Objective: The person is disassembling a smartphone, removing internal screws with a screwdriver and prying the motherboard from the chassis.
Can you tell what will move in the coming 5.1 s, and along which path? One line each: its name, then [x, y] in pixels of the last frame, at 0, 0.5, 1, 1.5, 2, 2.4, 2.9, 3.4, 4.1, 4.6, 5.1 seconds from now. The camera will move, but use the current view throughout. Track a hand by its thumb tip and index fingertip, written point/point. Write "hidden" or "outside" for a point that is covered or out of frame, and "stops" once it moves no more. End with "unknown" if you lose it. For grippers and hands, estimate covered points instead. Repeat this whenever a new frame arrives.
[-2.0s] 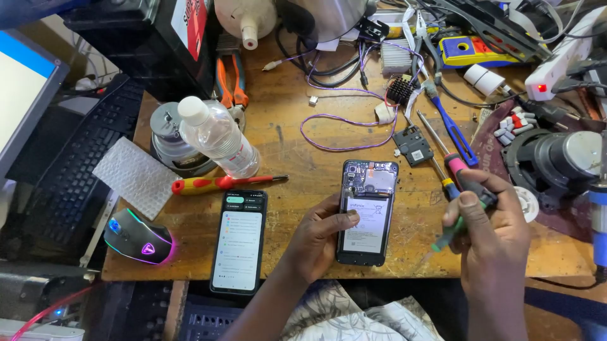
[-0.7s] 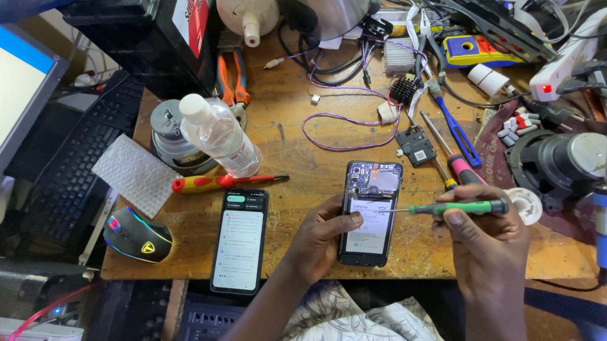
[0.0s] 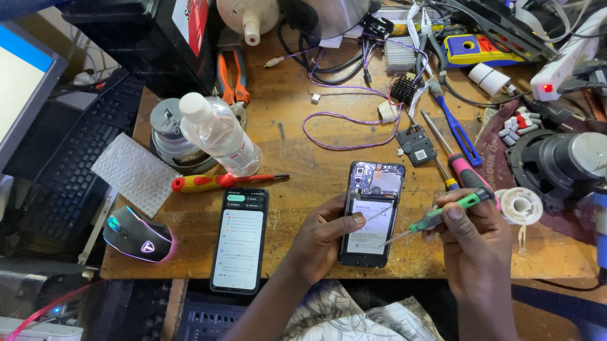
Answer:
opened smartphone with exposed battery: [372, 215] [372, 215] [372, 214] [371, 214] [372, 214] [353, 224] [347, 223] stops
green precision screwdriver: [446, 213] [440, 205] [451, 236] [450, 237] [444, 235] [437, 210] [400, 181] [385, 176] [378, 177] [373, 179] [360, 180]
left hand: [362, 220]/[371, 197] [363, 219]/[371, 201] [363, 220]/[371, 201] [364, 220]/[370, 200] [363, 219]/[371, 202] [349, 216]/[343, 183] [359, 229]/[338, 183] [358, 224]/[337, 185] stops
right hand: [449, 208]/[441, 200] [455, 204]/[443, 196] [424, 227]/[437, 218] [425, 227]/[435, 219] [422, 228]/[430, 218] [420, 220]/[425, 202] [396, 185]/[411, 153] [382, 181]/[394, 151] [376, 182]/[384, 152] [371, 188]/[373, 157] [346, 186]/[347, 151]

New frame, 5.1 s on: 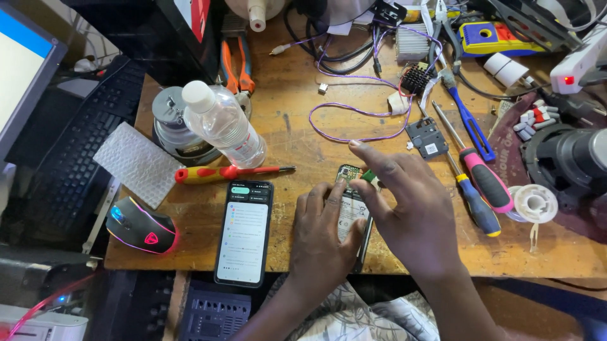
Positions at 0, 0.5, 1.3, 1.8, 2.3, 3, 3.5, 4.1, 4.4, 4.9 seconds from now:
opened smartphone with exposed battery: [353, 218] [354, 220] [354, 219] [353, 221] [354, 220] [356, 219] [356, 246] [357, 218] stops
green precision screwdriver: [369, 176] [374, 174] [377, 174] [375, 176] [377, 175] [407, 170] [486, 169] [437, 175] [404, 153] [416, 155]
left hand: [362, 217]/[343, 182] [357, 219]/[343, 182] [356, 220]/[344, 183] [355, 222]/[343, 185] [355, 220]/[344, 184] [355, 207]/[354, 181] [398, 170]/[397, 175] [354, 201]/[349, 180] [351, 200]/[346, 183] [350, 198]/[346, 181]
right hand: [354, 182]/[356, 145] [358, 178]/[356, 159] [369, 184]/[369, 167] [369, 183]/[367, 164] [376, 181]/[373, 164] [418, 169]/[423, 143] [499, 167]/[529, 142] [448, 172]/[464, 148] [406, 153]/[418, 127] [426, 151]/[443, 127]

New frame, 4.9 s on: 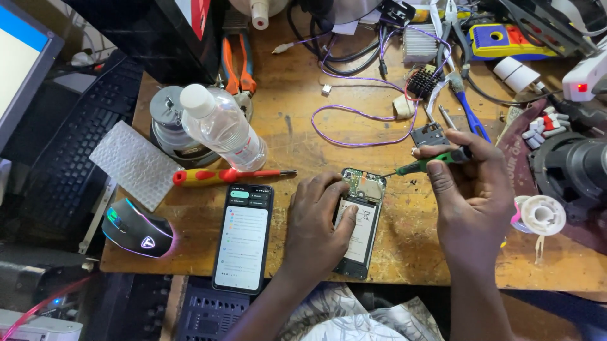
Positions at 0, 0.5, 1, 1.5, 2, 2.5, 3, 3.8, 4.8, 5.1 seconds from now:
opened smartphone with exposed battery: [358, 224] [359, 224] [359, 225] [359, 225] [358, 224] [360, 224] [361, 224] [379, 218] [375, 198] [376, 198]
green precision screwdriver: [423, 165] [408, 157] [410, 162] [432, 189] [415, 227] [417, 230] [419, 229] [440, 209] [423, 216] [416, 226]
left hand: [352, 206]/[348, 188] [352, 207]/[348, 188] [353, 207]/[347, 188] [349, 207]/[347, 192] [334, 215]/[338, 198] [342, 214]/[342, 197] [353, 213]/[346, 187] [327, 192]/[339, 199] [337, 198]/[350, 185] [339, 198]/[352, 185]
right hand: [433, 161]/[452, 137] [416, 152]/[431, 128] [418, 156]/[432, 131] [438, 165]/[450, 141] [395, 221]/[389, 209] [398, 224]/[391, 208] [400, 221]/[393, 204] [422, 213]/[411, 199] [405, 217]/[399, 203] [393, 222]/[392, 210]

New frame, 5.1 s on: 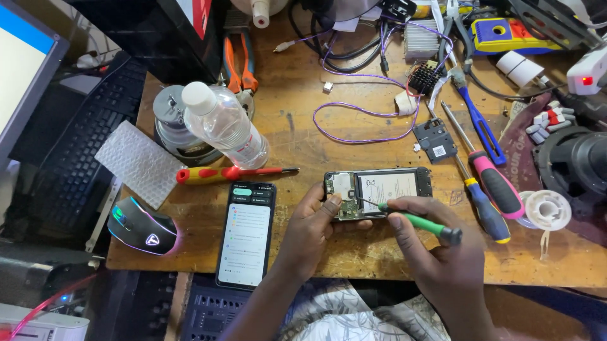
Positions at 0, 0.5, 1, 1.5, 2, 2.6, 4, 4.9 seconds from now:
opened smartphone with exposed battery: [377, 194] [377, 194] [378, 194] [381, 197] [381, 201] [382, 201] [385, 205] [386, 213]
green precision screwdriver: [417, 222] [408, 222] [425, 205] [432, 209] [423, 218] [406, 227] [410, 235] [448, 213]
right hand: [394, 218]/[393, 206] [385, 220]/[382, 208] [414, 197]/[403, 196] [421, 200]/[407, 200] [401, 212]/[398, 205] [385, 218]/[384, 210] [387, 224]/[386, 218] [431, 201]/[420, 200]

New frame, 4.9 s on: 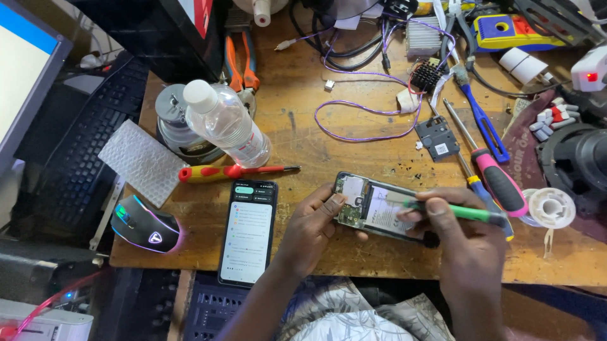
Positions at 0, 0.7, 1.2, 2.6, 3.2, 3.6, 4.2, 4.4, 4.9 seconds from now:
opened smartphone with exposed battery: [387, 210] [377, 216] [368, 237] [355, 224] [358, 231] [383, 236] [379, 229] stops
green precision screwdriver: [450, 210] [425, 216] [439, 212] hidden [367, 168] stops
thin metal pry blade: [548, 242] [548, 242] [548, 242] [548, 242] [548, 242] [541, 236] [477, 254] [478, 263] [427, 218]
blue, grey and yellow screwdriver: [480, 190] [480, 190] [480, 190] [480, 190] [480, 190] [480, 190] [445, 196] [431, 197] [418, 196]
left hand: [343, 196]/[362, 189] [347, 207]/[360, 187] [346, 201]/[360, 197] [351, 209]/[354, 187] [353, 215]/[359, 193] [381, 220]/[384, 196] [376, 209]/[380, 192] [377, 209]/[380, 191] [377, 212]/[377, 196]
right hand: [433, 199]/[422, 198] [403, 210]/[399, 196] [419, 206]/[414, 184] [500, 223]/[492, 190] outside/[603, 231] [535, 272]/[530, 234] [483, 288]/[479, 264] [499, 297]/[481, 281] [430, 225]/[431, 216]

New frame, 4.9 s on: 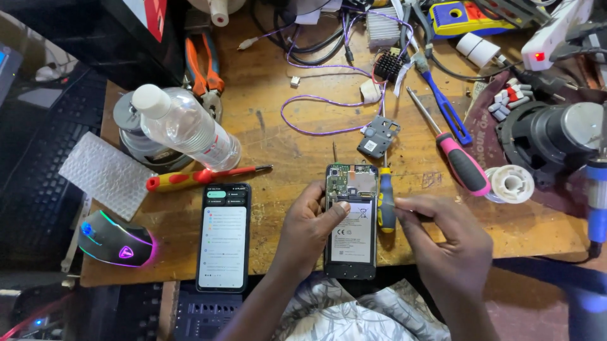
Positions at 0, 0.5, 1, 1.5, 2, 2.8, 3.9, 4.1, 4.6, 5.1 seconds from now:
thin metal pry blade: [395, 206] [377, 201] [373, 199] [371, 197] [370, 195] [371, 198] [374, 201] stops
left hand: [348, 204]/[348, 188] [350, 203]/[350, 189] [349, 203]/[348, 189] [346, 199]/[347, 184] [345, 199]/[344, 184] [345, 208]/[340, 182] [350, 216]/[344, 192] stops
right hand: [398, 212]/[397, 203] [386, 211]/[387, 204] [380, 211]/[382, 206] [379, 213]/[379, 208] [373, 221]/[373, 201] [378, 211]/[372, 195] [380, 208]/[386, 206] [378, 209]/[387, 207] [382, 213]/[390, 208] [383, 211]/[389, 207]

